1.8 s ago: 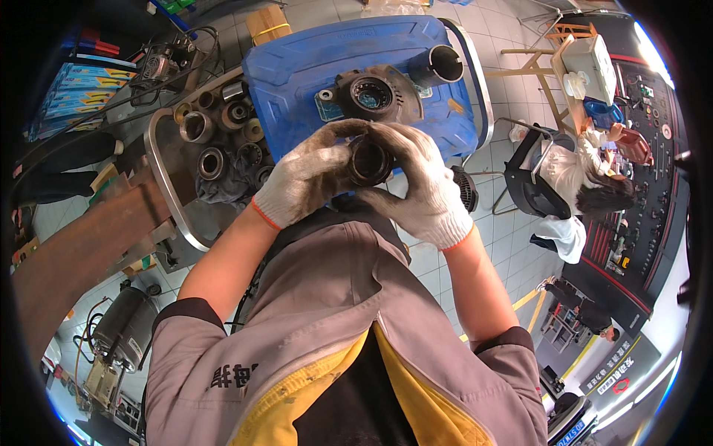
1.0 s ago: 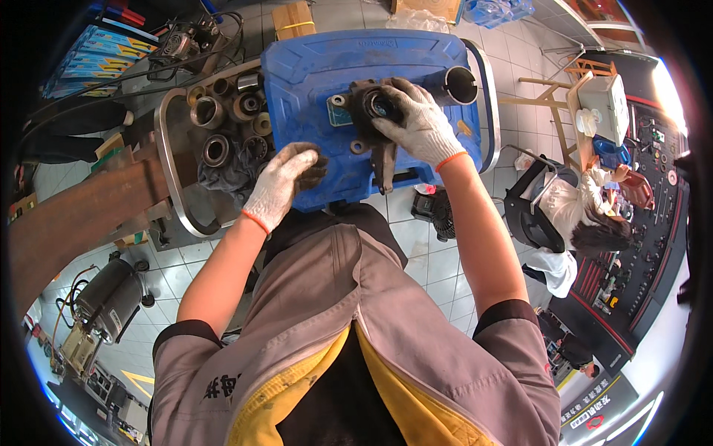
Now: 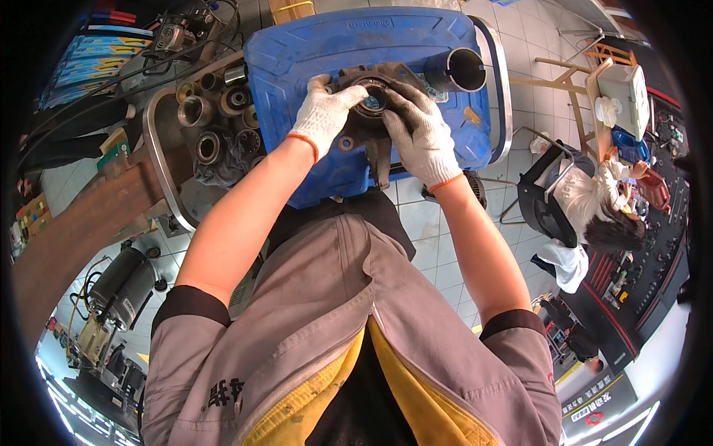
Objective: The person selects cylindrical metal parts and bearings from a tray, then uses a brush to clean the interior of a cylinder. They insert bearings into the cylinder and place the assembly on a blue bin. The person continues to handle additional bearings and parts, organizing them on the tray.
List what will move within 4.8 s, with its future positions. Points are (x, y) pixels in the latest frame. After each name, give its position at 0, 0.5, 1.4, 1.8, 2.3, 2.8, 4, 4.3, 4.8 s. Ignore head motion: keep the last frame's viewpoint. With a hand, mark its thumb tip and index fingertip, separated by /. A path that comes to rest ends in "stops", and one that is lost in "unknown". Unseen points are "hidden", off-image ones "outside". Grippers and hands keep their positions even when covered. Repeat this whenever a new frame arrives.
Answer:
flanged metal wheel hub: hidden hidden (245, 210) (252, 209) (251, 201) (228, 207) (188, 323) (197, 328) (218, 299)
left hand: (365, 90)/(329, 79) (367, 83)/(341, 78) (197, 134)/(200, 132) (271, 220)/(237, 214) (256, 214)/(245, 200) (239, 204)/(242, 206) (172, 278)/(204, 252) (218, 307)/(231, 295) (266, 289)/(245, 306)
right hand: (386, 117)/(391, 92) (399, 92)/(406, 120) (418, 72)/(410, 109) (402, 161)/(399, 169) (348, 184)/(351, 184) (276, 197)/(286, 196) (223, 234)/(206, 198) (249, 270)/(195, 246) (249, 256)/(224, 225)

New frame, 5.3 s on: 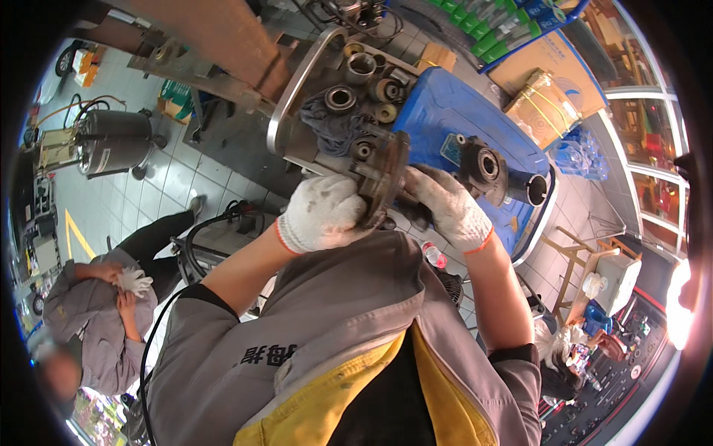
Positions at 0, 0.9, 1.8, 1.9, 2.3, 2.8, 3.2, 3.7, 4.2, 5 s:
flanged metal wheel hub: (384, 182) (311, 129) (313, 145) stops
notched dark metal tube: (527, 187) (527, 187) (527, 187) (527, 187) (527, 187) (527, 187) (533, 180) (503, 161) stops
left hand: (365, 218)/(354, 209) (300, 144)/(299, 145) (303, 159)/(301, 157) (304, 160)/(304, 158) (310, 159)/(305, 154) (299, 161)/(289, 154) (304, 172)/(293, 166) (301, 253)/(299, 253) (313, 239)/(308, 235) (315, 243)/(310, 240)
right hand: (412, 171)/(388, 171) (466, 238)/(456, 237) (448, 202)/(454, 200) (449, 202)/(454, 201) (454, 195)/(457, 195) (523, 215)/(536, 206) (522, 186)/(539, 159) (508, 173)/(506, 127) (505, 170)/(507, 124) (500, 159)/(510, 122)

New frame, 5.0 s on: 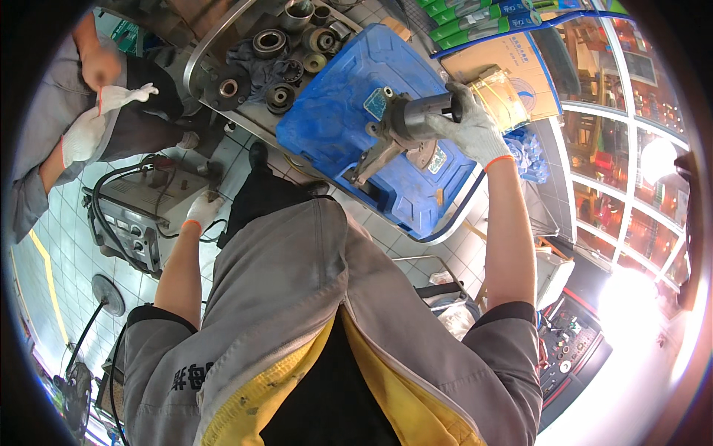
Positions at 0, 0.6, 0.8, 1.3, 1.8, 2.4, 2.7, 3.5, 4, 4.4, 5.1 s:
notched dark metal tube: (429, 113) (429, 114) (434, 114) (457, 158) (456, 155) (451, 157) (452, 155) (424, 202) hidden hidden hidden
left hand: (221, 200)/(217, 197) (221, 196)/(216, 193) (220, 196)/(217, 195) (228, 250)/(224, 247) (291, 324)/(290, 323) (302, 320)/(303, 320) (296, 337)/(298, 335) (238, 348)/(241, 345) (228, 337)/(230, 334) (221, 333)/(223, 330) (219, 369)/(220, 366)
right hand: (431, 117)/(450, 85) (435, 131)/(444, 85) (440, 132)/(451, 89) (459, 164)/(472, 131) (456, 147)/(472, 120) (457, 147)/(471, 117) (459, 143)/(479, 114) (419, 292)/(430, 273) (400, 324)/(409, 309) (388, 327)/(396, 312) (349, 271)/(353, 261)

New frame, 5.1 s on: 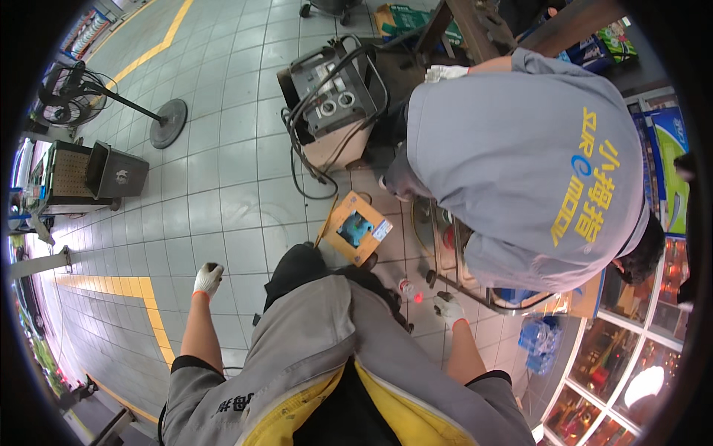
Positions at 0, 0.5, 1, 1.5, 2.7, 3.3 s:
left hand: (220, 266)/(220, 267) (207, 252)/(207, 252) (175, 235)/(176, 237) (148, 220)/(150, 223) (201, 30)/(202, 32) outside
right hand: (433, 298)/(435, 297) (384, 277)/(398, 273) (327, 210)/(340, 205) (282, 178)/(297, 180) (271, 83)/(275, 92) (304, 71)/(300, 77)

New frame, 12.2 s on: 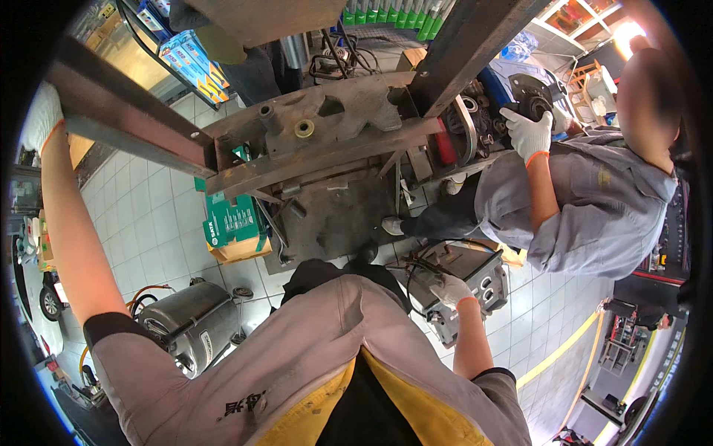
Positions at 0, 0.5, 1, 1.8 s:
right hand: (430, 285)/(434, 278) (398, 342)/(405, 336) (402, 392)/(402, 390) (431, 401)/(428, 400)

